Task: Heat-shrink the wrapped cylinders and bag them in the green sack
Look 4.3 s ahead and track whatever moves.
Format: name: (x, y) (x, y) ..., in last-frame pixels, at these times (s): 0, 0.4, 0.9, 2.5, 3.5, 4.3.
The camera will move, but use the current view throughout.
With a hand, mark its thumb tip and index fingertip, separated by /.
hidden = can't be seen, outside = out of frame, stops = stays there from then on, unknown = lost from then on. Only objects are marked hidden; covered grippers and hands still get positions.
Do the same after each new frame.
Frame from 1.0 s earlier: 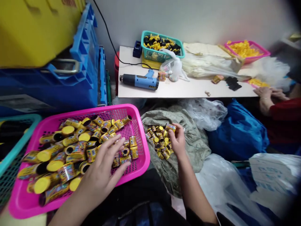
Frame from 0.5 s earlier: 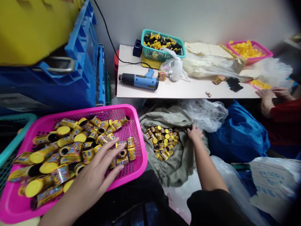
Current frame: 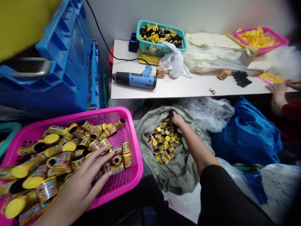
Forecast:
left hand: (107, 172)/(113, 154) (104, 173)/(109, 165) (113, 168)/(117, 161) (135, 177)/(130, 176) (110, 166)/(113, 158) (79, 195)/(87, 174)
right hand: (169, 117)/(172, 116) (166, 110)/(169, 109) (118, 155)/(120, 150) (157, 153)/(143, 152) (122, 146)/(122, 143) (112, 178)/(104, 166)

